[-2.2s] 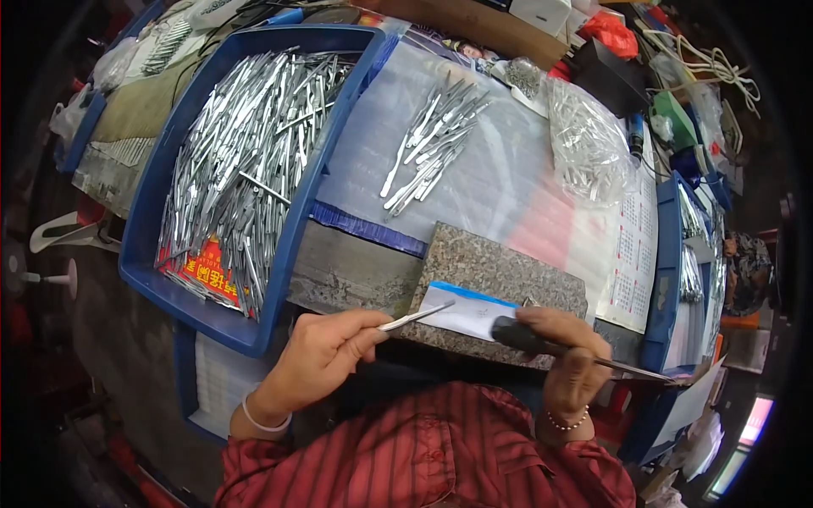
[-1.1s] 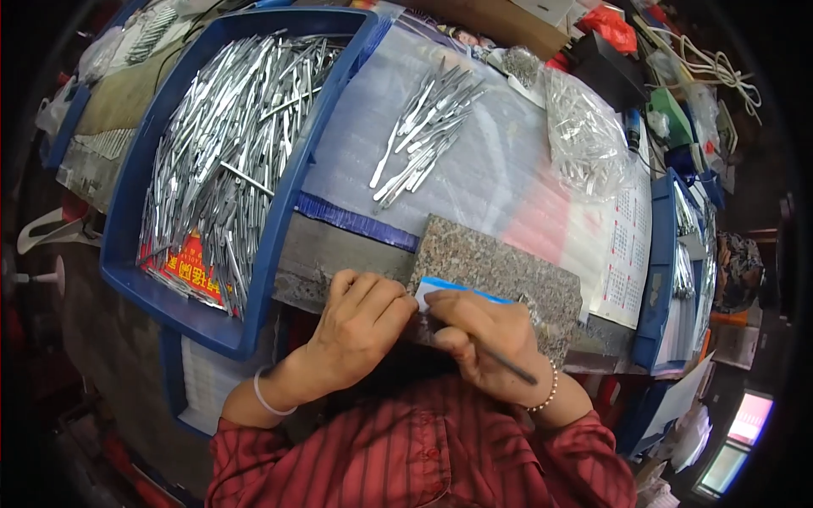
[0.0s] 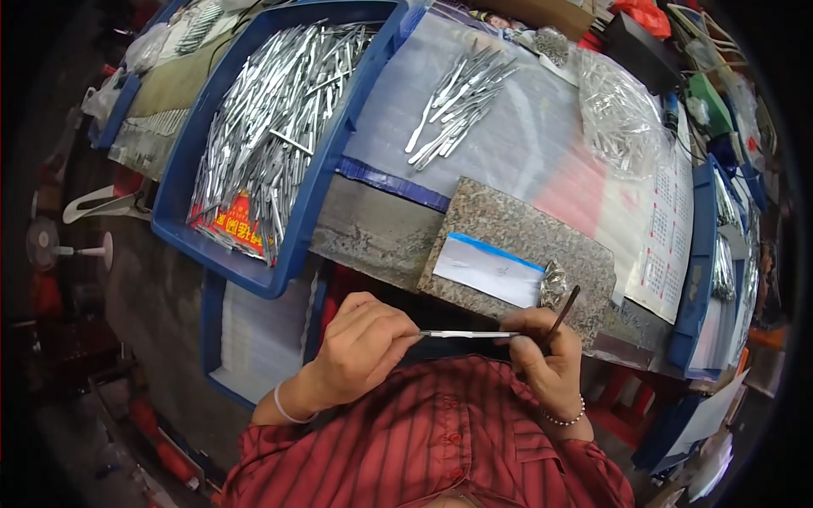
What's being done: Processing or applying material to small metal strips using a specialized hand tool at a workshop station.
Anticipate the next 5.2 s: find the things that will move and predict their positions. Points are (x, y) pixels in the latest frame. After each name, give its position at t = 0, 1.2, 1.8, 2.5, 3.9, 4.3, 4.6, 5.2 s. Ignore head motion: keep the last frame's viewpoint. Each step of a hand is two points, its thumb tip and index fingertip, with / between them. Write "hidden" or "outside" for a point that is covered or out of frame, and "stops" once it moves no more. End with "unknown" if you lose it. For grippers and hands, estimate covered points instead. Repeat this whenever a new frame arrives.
black-handled screwdriver: (553, 330) (522, 314) (480, 334) (489, 356) (634, 142) (652, 321) (581, 341) (537, 377)
slim metal tweezers: (465, 334) (417, 335) hidden hidden hidden hidden hidden hidden
slim metal tweezers: (422, 122) (422, 122) (422, 122) (422, 122) (432, 308) (496, 348) (516, 346) (490, 345)
short shiny metal strip: hidden hidden hidden hidden hidden (569, 303) (516, 324) (487, 336)
left hand: (409, 334)/(409, 331) (390, 345)/(397, 342) (257, 281)/(257, 276) (360, 306)/(362, 292) (391, 299)/(388, 298) (461, 327)/(466, 326) (486, 314)/(499, 305) (465, 312)/(482, 307)
right hand: (508, 342)/(506, 327) (495, 314)/(471, 312) (450, 335)/(440, 339) (453, 367)/(441, 360) (632, 158)/(637, 148) (594, 317)/(602, 307) (532, 347)/(538, 342) (512, 359)/(508, 345)

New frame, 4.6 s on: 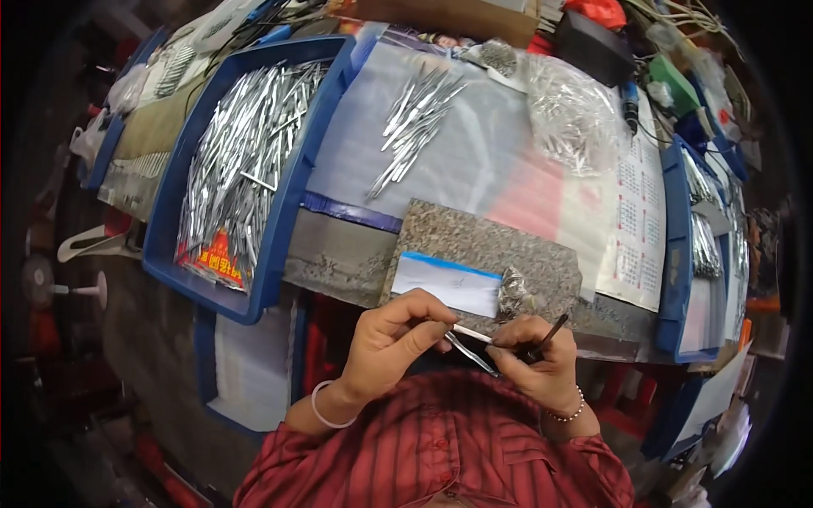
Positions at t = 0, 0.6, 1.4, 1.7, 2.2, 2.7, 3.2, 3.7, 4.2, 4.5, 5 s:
black-handled screwdriver: (544, 343) (500, 382) (456, 407) (457, 421) (499, 359) (459, 338) (486, 299) (553, 327) (485, 314) (449, 321) (568, 355)
slim metal tweezers: (470, 354) (446, 356) (429, 353) (426, 356) (405, 345) (382, 302) (384, 296) (438, 294) (420, 290) (426, 290) (435, 291)
short shiny metal strip: (473, 334) (445, 348) (429, 349) (428, 355) hidden hidden hidden hidden hidden hidden hidden
left hand: (440, 327)/(452, 317) (420, 327)/(437, 321) (420, 333)/(433, 332) (416, 343)/(431, 339) (378, 347)/(384, 349) (361, 306)/(368, 307) (357, 306)/(363, 305) (405, 294)/(419, 280) (398, 296)/(405, 281) (389, 296)/(396, 279) (394, 292)/(394, 283)
right hand: (494, 354)/(498, 349) (475, 367)/(466, 354) (445, 380)/(435, 358) (452, 379)/(443, 364) (465, 368)/(467, 332) (429, 331)/(417, 301) (458, 294)/(449, 276) (587, 328)/(533, 299) (434, 306)/(447, 290) (405, 312)/(411, 287) (572, 354)/(539, 320)

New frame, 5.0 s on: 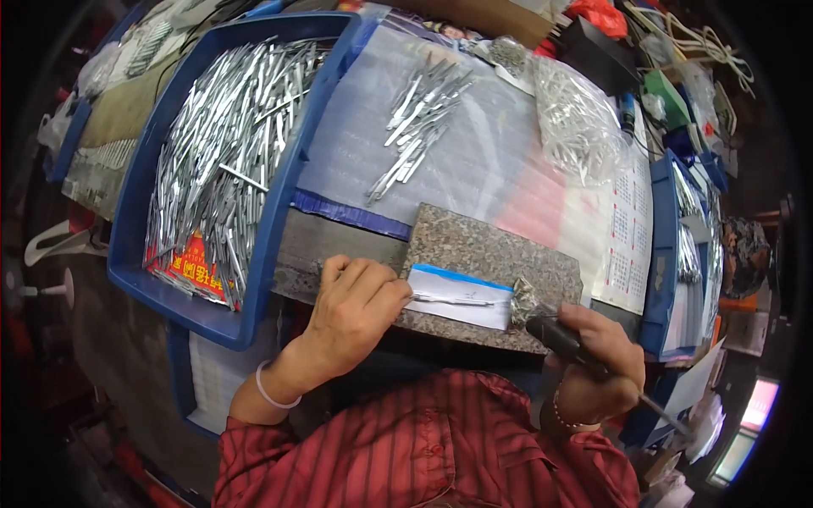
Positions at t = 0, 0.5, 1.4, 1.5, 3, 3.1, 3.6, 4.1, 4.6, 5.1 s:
black-handled screwdriver: (597, 368) (589, 363) (525, 343) (524, 343) (451, 360) (453, 360) (442, 357) (429, 364) (423, 376) (494, 386)
slim metal tweezers: (447, 301) (443, 316) (442, 349) (441, 349) (361, 377) (363, 377) (345, 378) hidden hidden hidden
left hand: (400, 301)/(404, 293) (389, 317)/(393, 310) (400, 351)/(400, 347) (400, 351)/(399, 347) (327, 381)/(314, 380) (329, 381)/(316, 380) (314, 383)/(304, 381) (205, 309)/(201, 308) (259, 353)/(257, 349) (377, 219)/(370, 201)
right hand: (603, 369)/(567, 335) (584, 355)/(547, 346) (480, 356)/(481, 346) (480, 356)/(480, 346) (412, 371)/(407, 363) (413, 374)/(410, 366) (411, 369)/(408, 362) (401, 377)/(400, 371) (407, 386)/(405, 378) (468, 398)/(466, 387)

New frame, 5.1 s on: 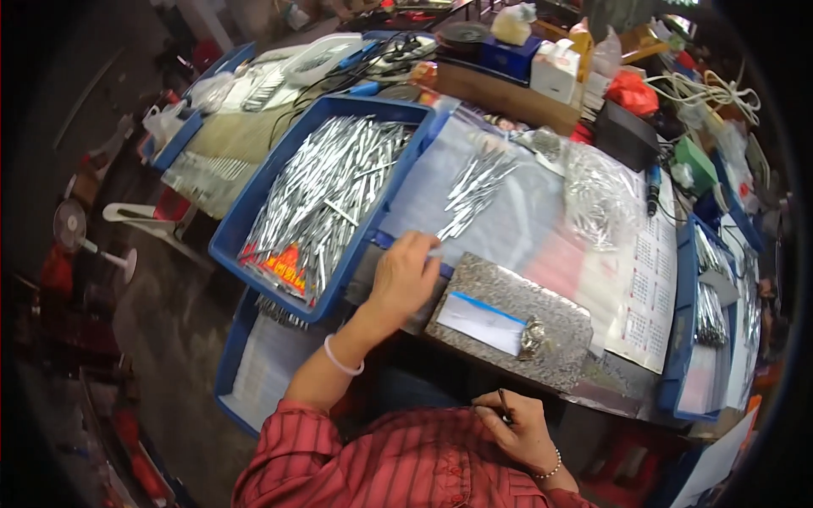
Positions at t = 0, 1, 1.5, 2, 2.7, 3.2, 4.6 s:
black-handled screwdriver: (504, 408) (563, 366) (634, 327) (608, 234) (547, 402) (525, 407) (532, 352)
slim metal tweezers: hidden (502, 384) (482, 390) (442, 378) (477, 367) (480, 376) (443, 323)
left hand: (437, 257)/(434, 244) (474, 390)/(479, 380) (475, 400)/(486, 385) (439, 376)/(440, 369) (467, 341)/(481, 343) (459, 345)/(476, 345) (418, 320)/(421, 328)
right hand: (480, 414)/(480, 404) (519, 384)/(515, 378) (605, 329)/(603, 326) (609, 244)/(612, 240) (506, 392)/(508, 384) (496, 390)/(496, 374) (515, 349)/(505, 323)

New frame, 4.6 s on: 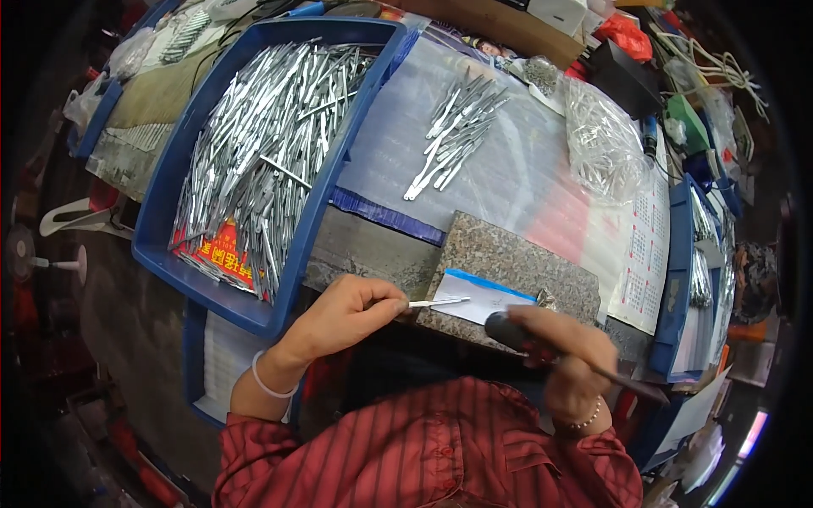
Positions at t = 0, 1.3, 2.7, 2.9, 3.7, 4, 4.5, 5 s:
black-handled screwdriver: (565, 357) (591, 385) (606, 353) (604, 353) (561, 336) (559, 333) (513, 375) (487, 353)
slim metal tweezers: (432, 302) (482, 304) (464, 303) (472, 319) (477, 352) (473, 348) (421, 379) hidden
left hand: (401, 303)/(404, 310) (444, 314)/(457, 294) (412, 306)/(417, 302) (412, 324)/(417, 320) (429, 354)/(433, 352) (425, 351)/(429, 349) (390, 393)/(392, 385) (228, 300)/(229, 300)
right hand: (545, 355)/(527, 318) (563, 391)/(554, 341) (602, 338)/(570, 328) (599, 343)/(578, 324) (517, 356)/(513, 344) (514, 351)/(511, 344) (472, 370)/(469, 358) (450, 360)/(447, 360)

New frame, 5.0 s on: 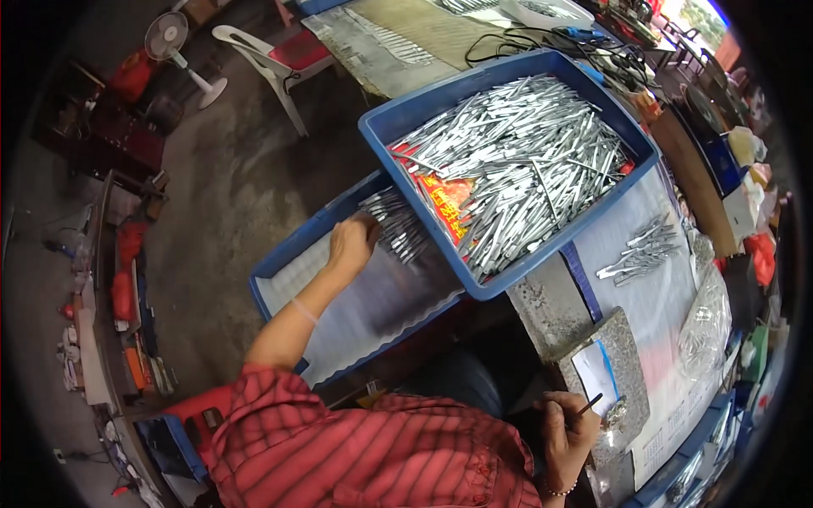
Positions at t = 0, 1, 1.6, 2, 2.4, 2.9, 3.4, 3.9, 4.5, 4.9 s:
black-handled screwdriver: (579, 413) (555, 464) (556, 456) (613, 455) (592, 461) (656, 457) (691, 335) (700, 346) (605, 464) (616, 445)
slim metal tweezers: hidden hidden hidden (579, 440) (569, 430) (571, 429) (552, 425) (556, 436) (586, 436) (585, 436)
left hand: (378, 227)/(376, 227) (582, 322)/(586, 316) (606, 250)/(602, 243) (561, 434)/(573, 434) (568, 424)/(582, 408) (570, 415)/(578, 416) (550, 413)/(556, 418) (562, 424)/(561, 428) (582, 437)/(592, 432) (584, 442)/(583, 441)
right hand: (552, 403)/(547, 401) (536, 459)/(541, 449) (543, 455)/(547, 444) (590, 449)/(598, 433) (568, 453)/(571, 445) (642, 442)/(638, 439) (684, 350)/(687, 348) (693, 364)/(695, 363) (594, 466)/(608, 455) (592, 447)/(602, 433)

